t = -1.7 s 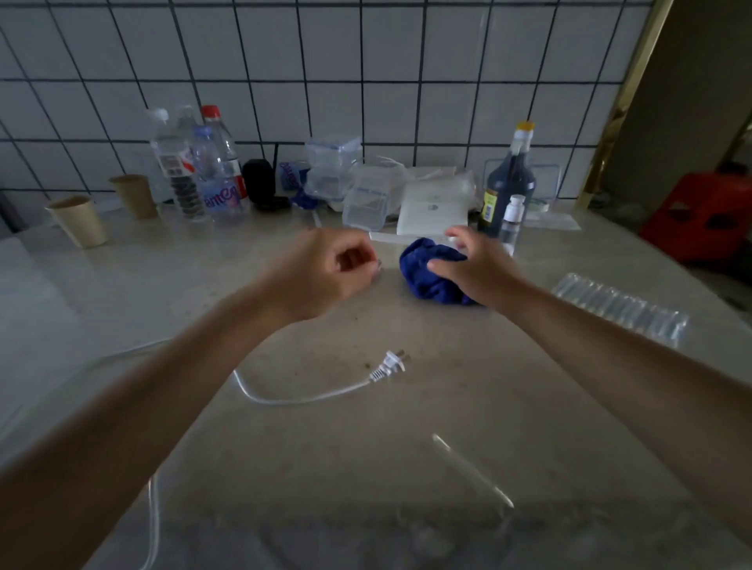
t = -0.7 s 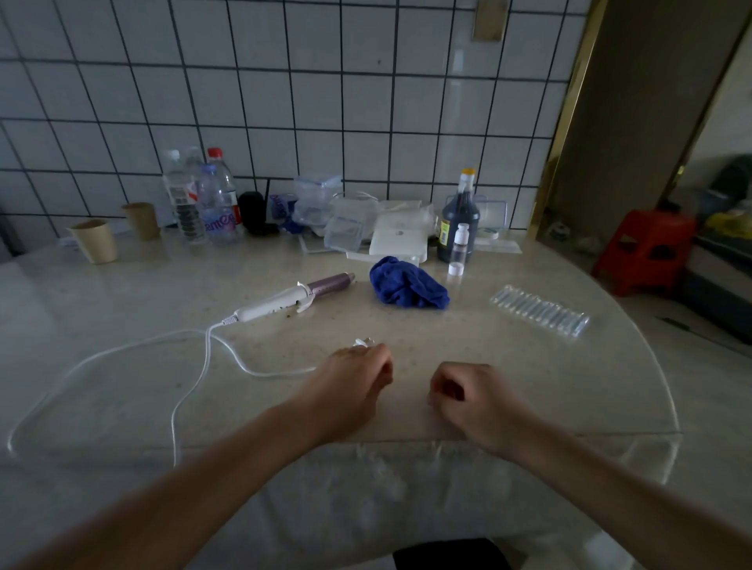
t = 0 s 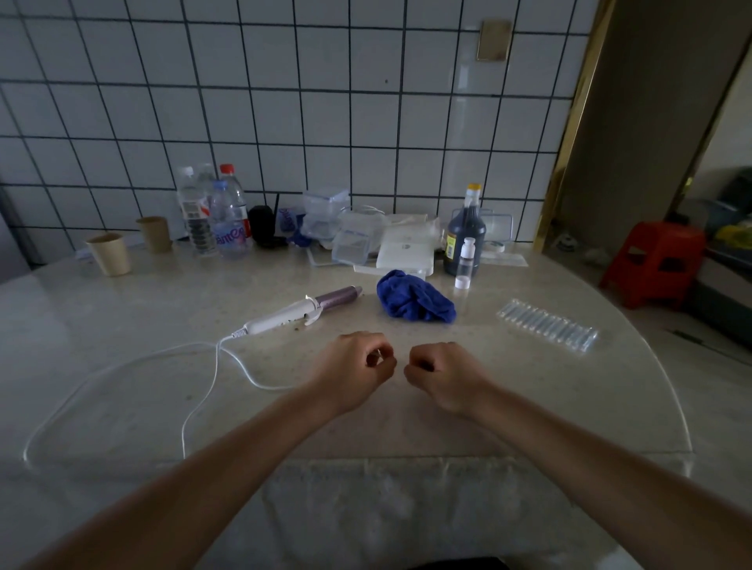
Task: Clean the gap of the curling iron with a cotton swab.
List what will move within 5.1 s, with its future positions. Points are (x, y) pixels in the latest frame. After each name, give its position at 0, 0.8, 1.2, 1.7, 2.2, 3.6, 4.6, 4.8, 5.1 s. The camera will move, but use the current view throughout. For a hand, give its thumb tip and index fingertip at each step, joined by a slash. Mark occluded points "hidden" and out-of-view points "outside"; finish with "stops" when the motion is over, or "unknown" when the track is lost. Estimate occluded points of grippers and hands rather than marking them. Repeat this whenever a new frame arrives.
white and pink curling iron: (300, 309) (300, 309) (300, 309) (303, 304) (318, 280) (342, 297) stops
left hand: (394, 360)/(392, 361) (403, 346)/(394, 358) (371, 318)/(367, 340) (321, 313)/(310, 306) (320, 271)/(335, 289) (339, 286)/(363, 310) (335, 288)/(357, 307) (336, 289)/(354, 307) (339, 286)/(360, 306)
right hand: (406, 369)/(418, 386) (411, 347)/(428, 370) (385, 344)/(380, 357) (350, 322)/(348, 332) (358, 300)/(355, 301) (362, 297)/(364, 303) (361, 297)/(364, 304) (351, 313)/(354, 317) (354, 311)/(358, 314)

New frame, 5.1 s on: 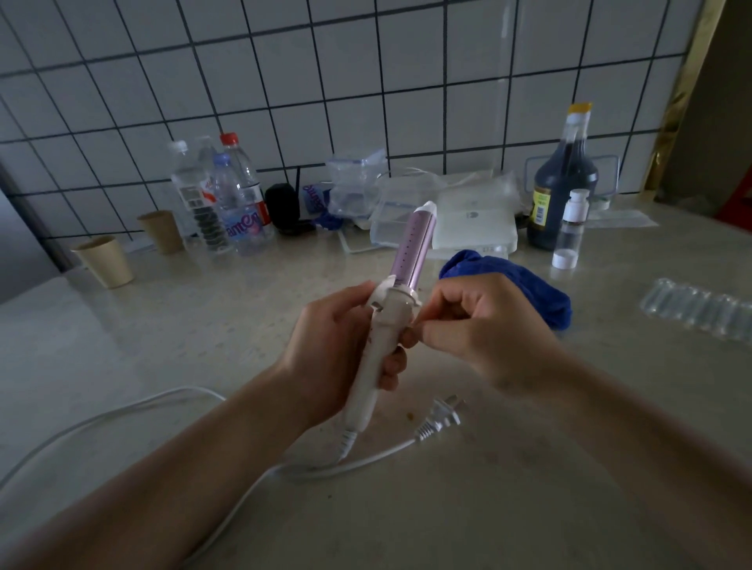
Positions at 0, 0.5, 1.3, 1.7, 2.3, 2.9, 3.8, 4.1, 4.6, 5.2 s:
white and pink curling iron: (390, 315) (365, 313) (372, 321) (374, 323) (361, 313) (354, 306) (357, 308) (353, 311) (350, 311) (363, 312)
cotton swab: (409, 327) (392, 305) (389, 323) (395, 328) (374, 357) (374, 347) (368, 355) (364, 374) (364, 385) (385, 326)
left hand: (383, 289)/(422, 320) (367, 286)/(404, 310) (380, 298)/(404, 314) (376, 290)/(411, 312) (355, 286)/(389, 310) (345, 284)/(389, 306) (349, 288)/(393, 307) (344, 287)/(392, 306) (344, 289)/(389, 306) (352, 290)/(398, 297)
right hand: (412, 329)/(420, 336) (391, 300)/(408, 312) (396, 326)/(409, 336) (399, 334)/(404, 341) (380, 362)/(383, 366) (380, 351)/(385, 361) (381, 361)/(381, 365) (373, 376)/(376, 382) (371, 391)/(377, 393) (391, 330)/(397, 343)

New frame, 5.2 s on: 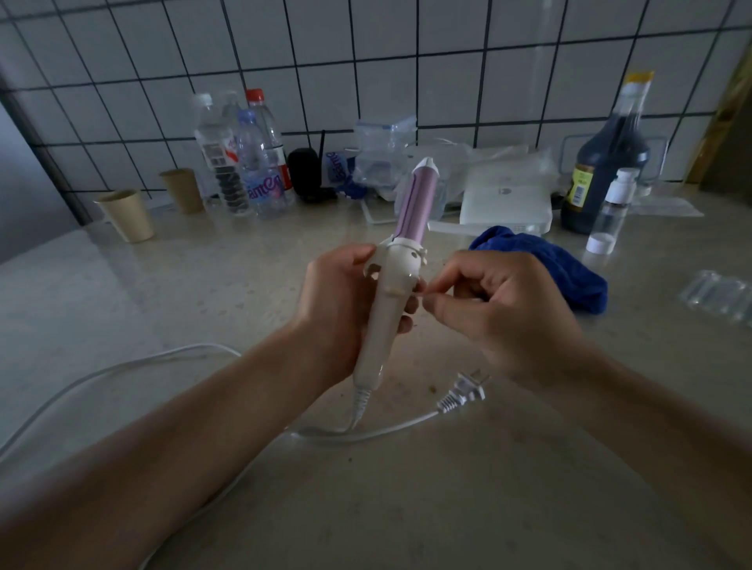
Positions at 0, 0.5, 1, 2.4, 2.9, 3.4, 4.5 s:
white and pink curling iron: (396, 277) (415, 273) (411, 274) (395, 273) (401, 272) (400, 274) (388, 273)
cotton swab: (417, 294) (455, 261) (433, 277) (397, 318) (405, 296) (394, 317) (386, 349)
left hand: (383, 255)/(430, 266) (390, 254)/(431, 267) (388, 252)/(428, 271) (391, 231)/(424, 265) (403, 231)/(435, 262) (395, 236)/(431, 266) (402, 229)/(426, 262)
right hand: (423, 299)/(430, 312) (460, 263)/(466, 275) (440, 284)/(444, 296) (410, 328)/(411, 331) (414, 304)/(419, 317) (405, 323)/(406, 330) (398, 358)/(404, 362)

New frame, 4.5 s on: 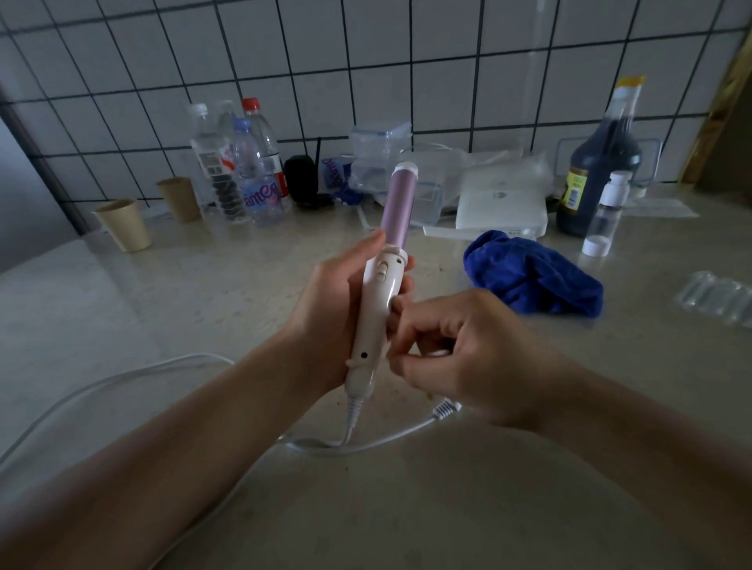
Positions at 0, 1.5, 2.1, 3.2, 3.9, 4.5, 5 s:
white and pink curling iron: (382, 282) (389, 281) (391, 285) (380, 282) (387, 282) (395, 290) (385, 284)
cotton swab: (381, 358) (431, 272) (413, 290) (404, 323) (381, 336) (430, 272) (437, 275)
left hand: (394, 238)/(421, 270) (398, 237)/(439, 275) (389, 233)/(420, 278) (368, 233)/(416, 272) (372, 238)/(426, 276) (395, 231)/(431, 280) (387, 231)/(415, 265)
right hand: (393, 368)/(399, 372) (436, 278)/(442, 287) (423, 300)/(426, 310) (406, 327)/(410, 337) (396, 346)/(397, 353) (430, 283)/(438, 297) (440, 283)/(445, 295)

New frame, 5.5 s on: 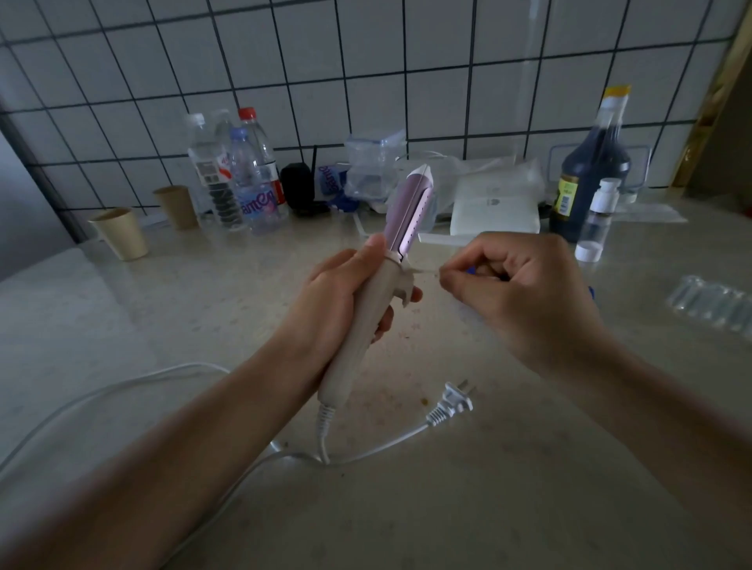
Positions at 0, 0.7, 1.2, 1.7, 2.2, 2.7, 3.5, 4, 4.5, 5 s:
cotton swab: (435, 271) (427, 287) (413, 300) (390, 321) (407, 297) (410, 296) (387, 331) (403, 311) (418, 287) (444, 262)
left hand: (377, 236)/(395, 260) (370, 239)/(397, 263) (364, 242)/(408, 269) (390, 244)/(409, 280) (392, 244)/(407, 281) (394, 245)/(405, 279) (388, 240)/(397, 272) (393, 247)/(400, 273) (392, 251)/(414, 290) (402, 262)/(415, 274)
right hand: (442, 277)/(445, 286) (434, 294)/(440, 302) (417, 306)/(422, 313) (395, 324)/(398, 332) (407, 305)/(414, 315) (415, 307)/(418, 317) (393, 334)/(394, 345) (411, 317)/(416, 323) (420, 293)/(426, 301) (451, 266)/(456, 276)

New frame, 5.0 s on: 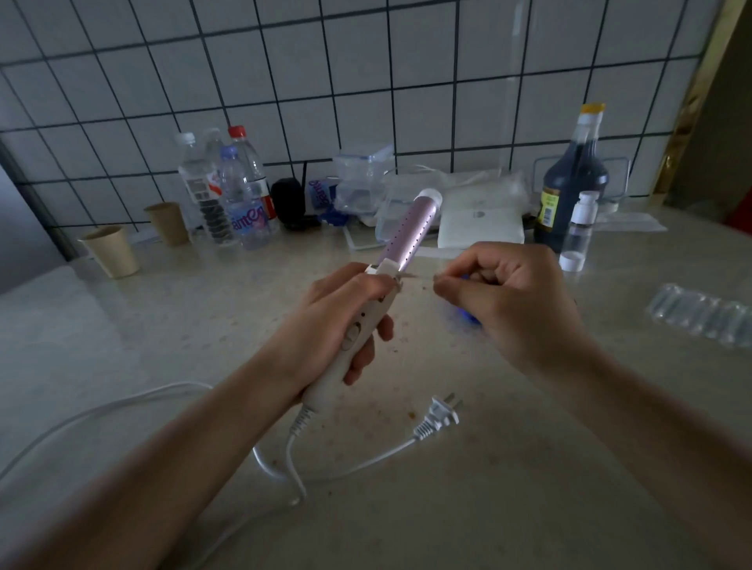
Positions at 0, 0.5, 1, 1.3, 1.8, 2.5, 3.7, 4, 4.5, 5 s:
white and pink curling iron: (375, 299) (390, 300) (398, 302) (398, 304) (398, 305) (391, 302) (390, 298) (392, 300) (388, 300) (400, 308)
cotton swab: (428, 277) (436, 269) (476, 235) (477, 237) (427, 283) (431, 283) (481, 232) (490, 228) (466, 245) (488, 227)
left hand: (386, 279)/(399, 290) (411, 294)/(390, 327) (414, 299)/(398, 331) (417, 304)/(399, 334) (416, 304)/(397, 336) (408, 299)/(390, 334) (400, 287)/(400, 318) (401, 290)/(402, 323) (400, 291)/(400, 321) (418, 308)/(406, 333)
right hand: (434, 281)/(439, 291) (444, 275)/(446, 285) (486, 244)/(485, 253) (487, 244)/(486, 253) (435, 292)/(437, 302) (438, 287)/(443, 297) (491, 232)/(490, 242) (501, 229)/(497, 237) (478, 251)/(474, 260) (499, 230)/(497, 238)

